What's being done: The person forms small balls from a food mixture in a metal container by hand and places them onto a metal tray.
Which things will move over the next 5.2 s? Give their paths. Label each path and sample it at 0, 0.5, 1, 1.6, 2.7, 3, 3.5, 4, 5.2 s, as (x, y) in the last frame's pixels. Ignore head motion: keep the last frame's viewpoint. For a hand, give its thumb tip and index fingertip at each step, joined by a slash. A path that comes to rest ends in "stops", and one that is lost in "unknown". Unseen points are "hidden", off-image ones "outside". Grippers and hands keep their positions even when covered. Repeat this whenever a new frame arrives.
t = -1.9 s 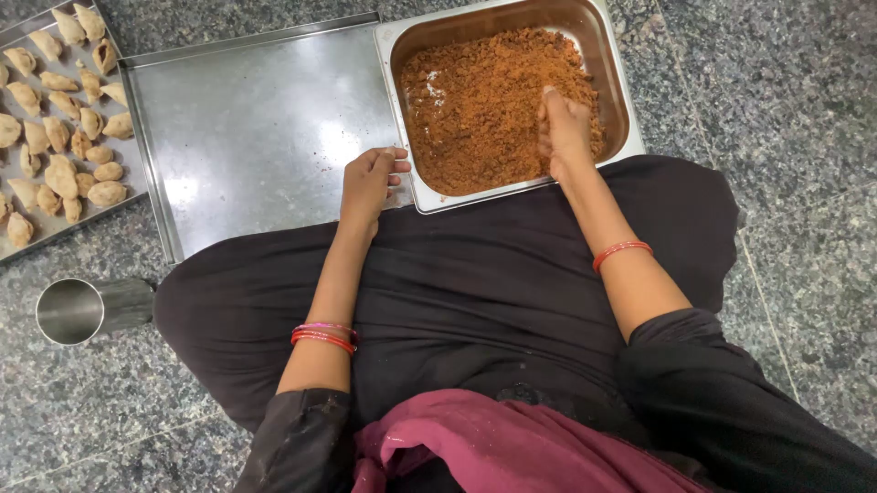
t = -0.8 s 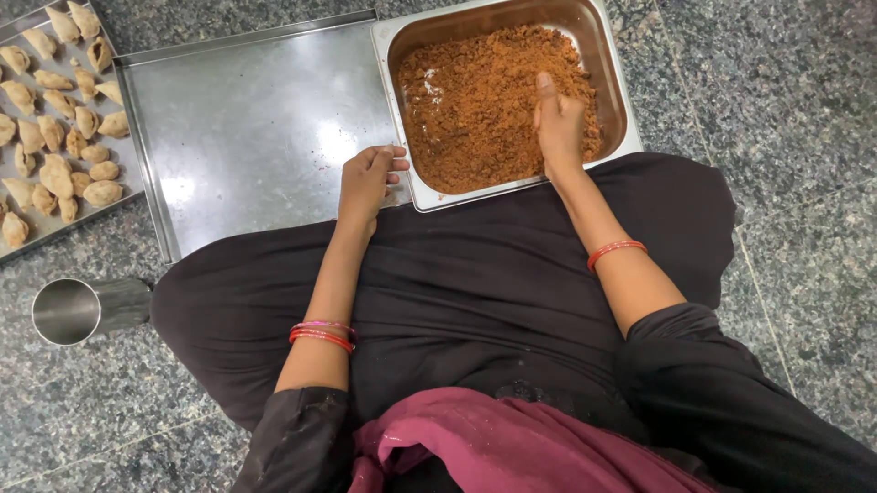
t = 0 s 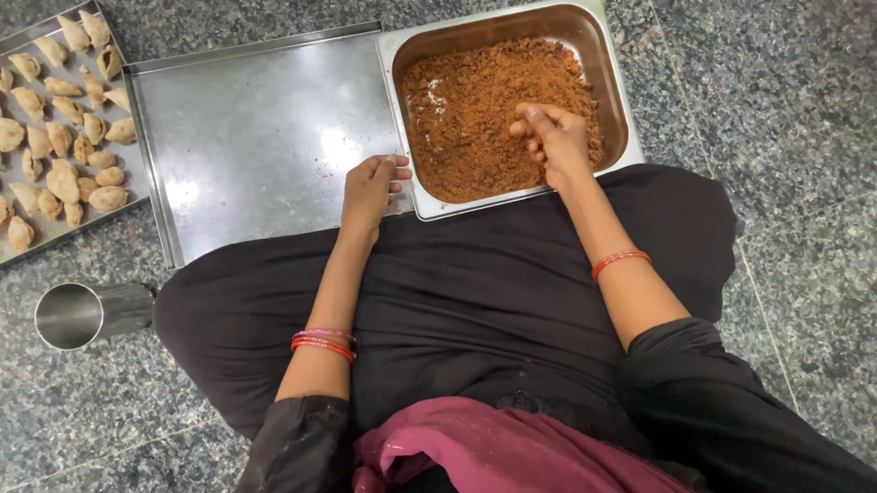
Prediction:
right hand: (526, 102)/(520, 112) (514, 118)/(516, 117) (532, 96)/(529, 131) (530, 102)/(528, 127) (550, 90)/(546, 134) (540, 97)/(538, 133) (558, 90)/(555, 135) (529, 109)/(522, 113) (546, 109)/(540, 111)

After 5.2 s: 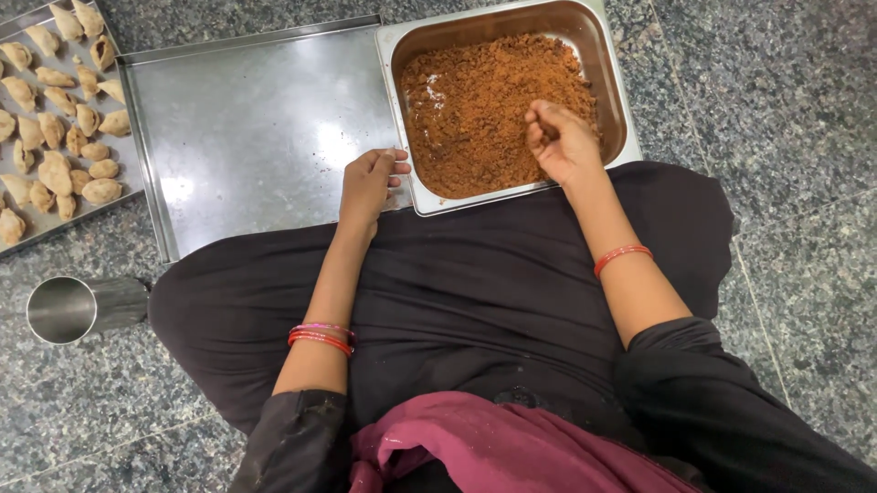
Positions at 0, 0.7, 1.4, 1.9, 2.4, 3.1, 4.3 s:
right hand: (545, 104)/(539, 106) (521, 102)/(520, 106) (559, 80)/(553, 127) (532, 89)/(526, 116) (536, 94)/(536, 122) (535, 94)/(534, 128) (534, 91)/(522, 127)

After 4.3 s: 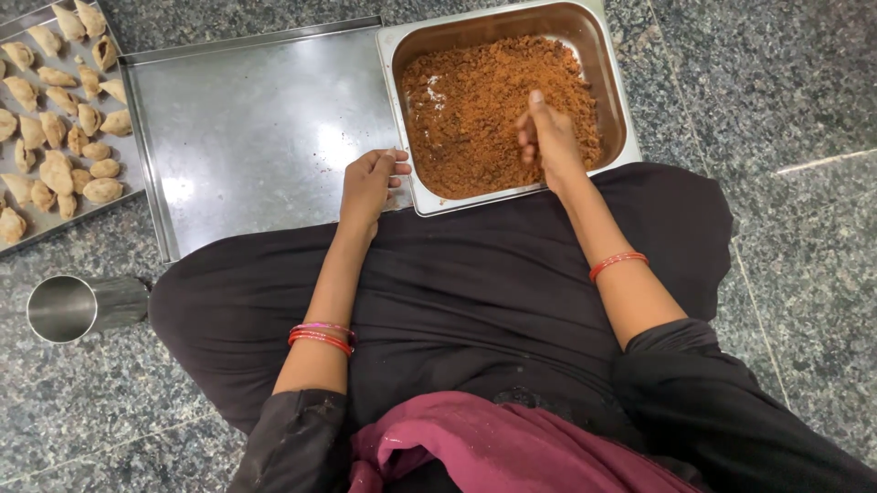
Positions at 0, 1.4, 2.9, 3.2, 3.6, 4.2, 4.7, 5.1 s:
small brown food ball: hidden (541, 134) (539, 136) (514, 136) (483, 137) (390, 153) (312, 166) (312, 166)
left hand: (390, 157)/(405, 159) (391, 157)/(405, 158) (392, 157)/(407, 158) (389, 156)/(404, 158) (342, 139)/(356, 128) (355, 143)/(360, 134) (363, 144)/(375, 138) (367, 143)/(380, 140)
right hand: (535, 93)/(523, 128) (536, 94)/(536, 128) (532, 99)/(535, 126) (548, 86)/(551, 128) (460, 138)/(462, 140) (479, 129)/(474, 129) (499, 148)/(507, 121) (505, 163)/(513, 131)

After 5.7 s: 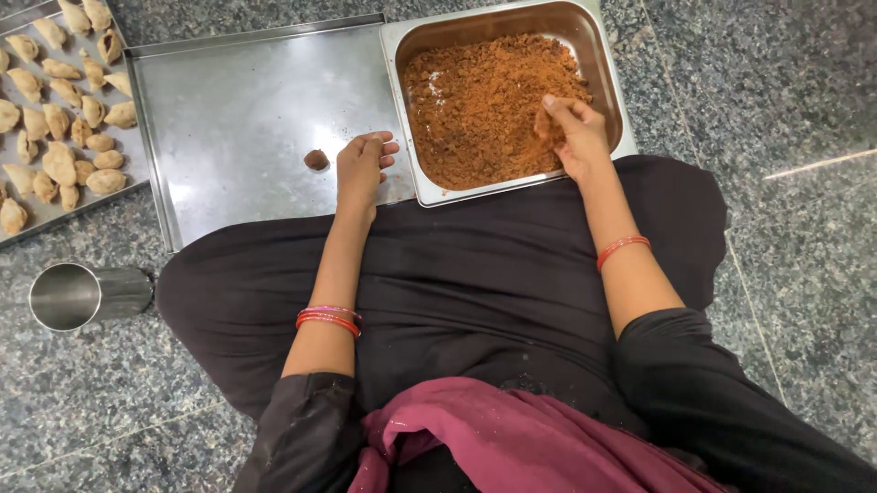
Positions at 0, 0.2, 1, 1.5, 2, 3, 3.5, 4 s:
right hand: (547, 103)/(549, 105) (543, 106)/(546, 104) (540, 90)/(535, 109) (556, 85)/(547, 116) (541, 95)/(534, 103) (529, 98)/(526, 117) (523, 104)/(525, 111) (535, 101)/(534, 107)

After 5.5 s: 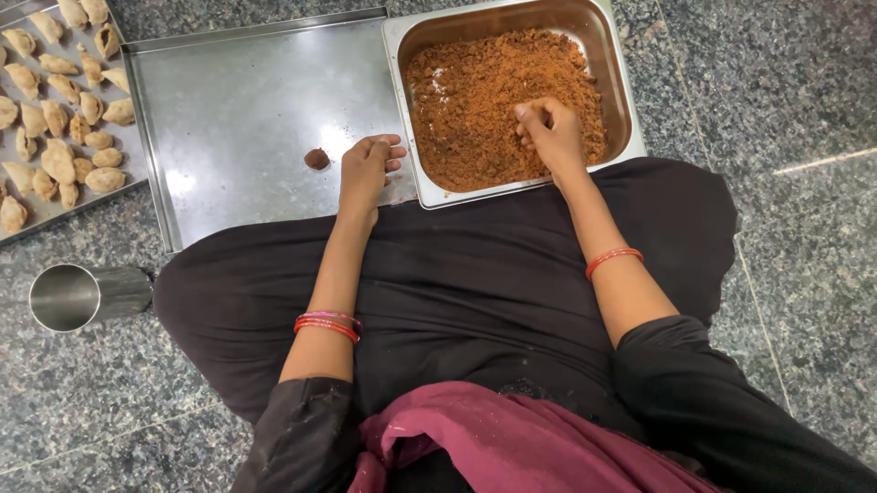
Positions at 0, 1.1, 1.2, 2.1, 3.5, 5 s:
right hand: (521, 102)/(524, 120) (540, 95)/(535, 108) (550, 94)/(544, 108) (541, 90)/(535, 118) (539, 91)/(534, 126) (549, 86)/(552, 129)

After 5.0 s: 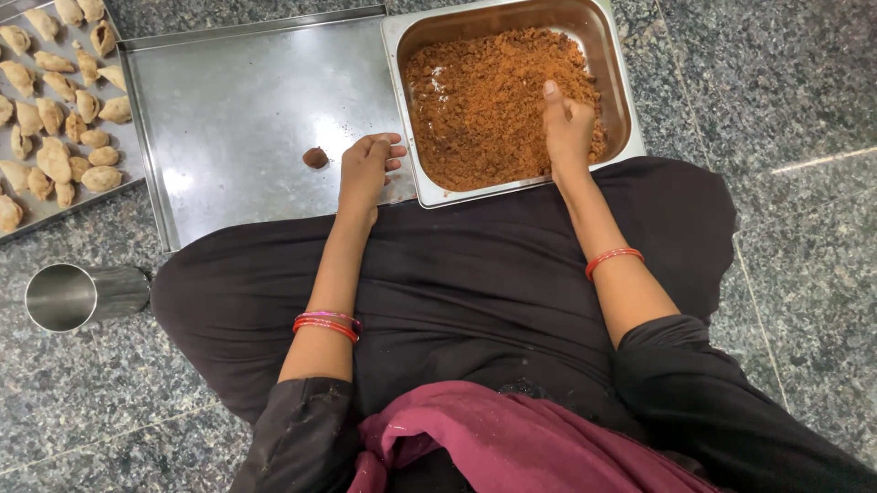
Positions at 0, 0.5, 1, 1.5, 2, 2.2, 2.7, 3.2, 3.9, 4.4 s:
right hand: (549, 85)/(552, 128) (544, 91)/(539, 125) (546, 83)/(545, 123) (546, 87)/(544, 125) (511, 111)/(522, 114) (519, 104)/(524, 121) (520, 107)/(522, 117) (554, 82)/(552, 126) (529, 99)/(530, 117) (551, 84)/(550, 125)

